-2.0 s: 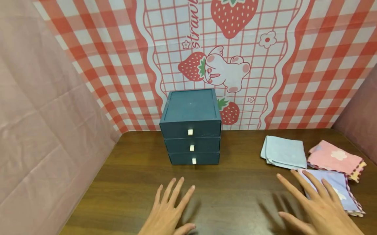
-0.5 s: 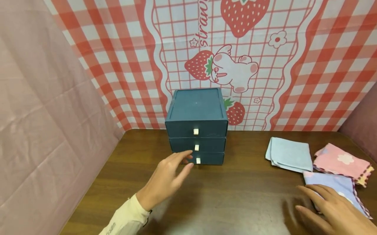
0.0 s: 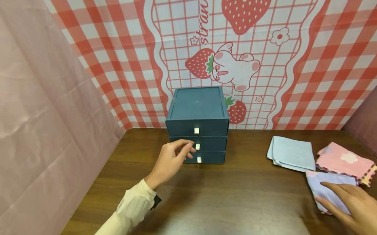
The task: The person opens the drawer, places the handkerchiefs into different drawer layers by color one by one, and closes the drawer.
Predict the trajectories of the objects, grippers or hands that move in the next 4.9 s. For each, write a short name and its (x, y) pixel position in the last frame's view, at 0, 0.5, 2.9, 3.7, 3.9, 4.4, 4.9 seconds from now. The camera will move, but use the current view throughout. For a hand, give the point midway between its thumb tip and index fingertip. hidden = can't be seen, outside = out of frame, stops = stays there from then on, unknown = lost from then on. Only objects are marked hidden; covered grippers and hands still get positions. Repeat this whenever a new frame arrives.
teal top drawer with white tab: (197, 127) (197, 127) (198, 135) (197, 142) (197, 144) (198, 146) (198, 149)
left hand: (197, 144) (202, 136) (205, 147) (205, 158) (204, 161) (205, 168) (206, 175)
right hand: (319, 189) (318, 196) (332, 206) unknown

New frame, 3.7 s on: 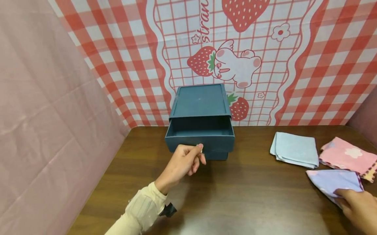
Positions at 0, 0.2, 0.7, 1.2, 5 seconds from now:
teal top drawer with white tab: (200, 138) (200, 140) (200, 142) (201, 145) (198, 155)
left hand: (207, 153) (206, 156) (208, 164) (209, 170) (207, 188)

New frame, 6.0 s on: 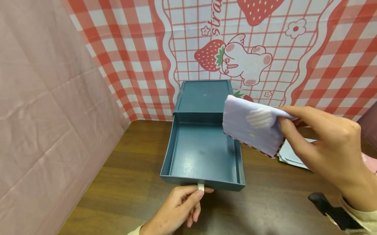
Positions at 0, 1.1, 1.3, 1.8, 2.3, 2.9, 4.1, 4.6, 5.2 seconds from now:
teal top drawer with white tab: (203, 155) (203, 156) (203, 156) (204, 157) (205, 167) (204, 172) (205, 170) (204, 167) (205, 161)
lavender flower handkerchief: hidden (210, 121) (208, 120) (204, 117) (203, 145) (205, 147) (214, 140) stops
left hand: (211, 191) (212, 193) (211, 194) (212, 194) (213, 194) (213, 193) (214, 191) (215, 185) (215, 174)

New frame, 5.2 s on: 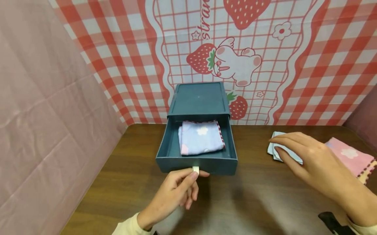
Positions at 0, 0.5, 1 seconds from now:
teal top drawer with white tab: (197, 161) (198, 155) (199, 150)
left hand: (207, 173) (209, 167) (210, 161)
right hand: (275, 146) (284, 140) (288, 142)

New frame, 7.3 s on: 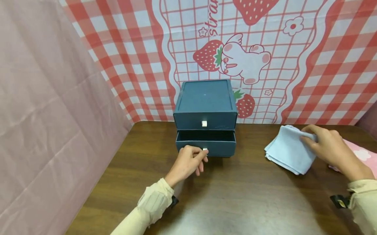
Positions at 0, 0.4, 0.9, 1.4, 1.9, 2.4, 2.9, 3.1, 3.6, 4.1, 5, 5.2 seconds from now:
teal middle drawer with white tab: (206, 144) (206, 145) (205, 147) (206, 150) (206, 152) (206, 156) (206, 160) (204, 161) (204, 164) (202, 165) (193, 179) (195, 183)
light blue handkerchief: (292, 150) (292, 150) (291, 151) (288, 150) (285, 149) (284, 149) (282, 150) (278, 149) (259, 147) (232, 147) (209, 158) (208, 161)
left hand: (211, 156) (211, 159) (211, 163) (211, 169) (211, 176) (213, 183) (210, 191) (209, 194) (209, 201) stops
right hand: (303, 135) (300, 132) (298, 133) (298, 133) (295, 132) (299, 136) (299, 137) (296, 138) (281, 136) (249, 136) (218, 146) (217, 149)

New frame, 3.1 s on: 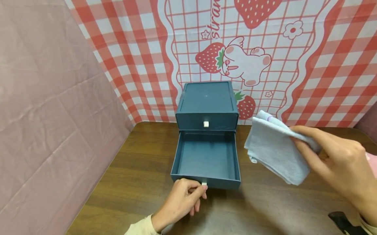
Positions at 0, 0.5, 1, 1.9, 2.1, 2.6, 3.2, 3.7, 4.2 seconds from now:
teal middle drawer with white tab: (206, 160) (206, 163) (204, 164) (195, 178) (197, 182) (206, 188) stops
light blue handkerchief: (278, 148) (260, 145) (234, 145) (211, 156) (210, 160) (206, 165) stops
left hand: (210, 192) (211, 199) (210, 200) (210, 199) (210, 200) stops
right hand: (296, 137) (281, 134) (250, 134) (220, 144) (218, 148) (213, 152) (213, 146) (214, 154) (216, 170)

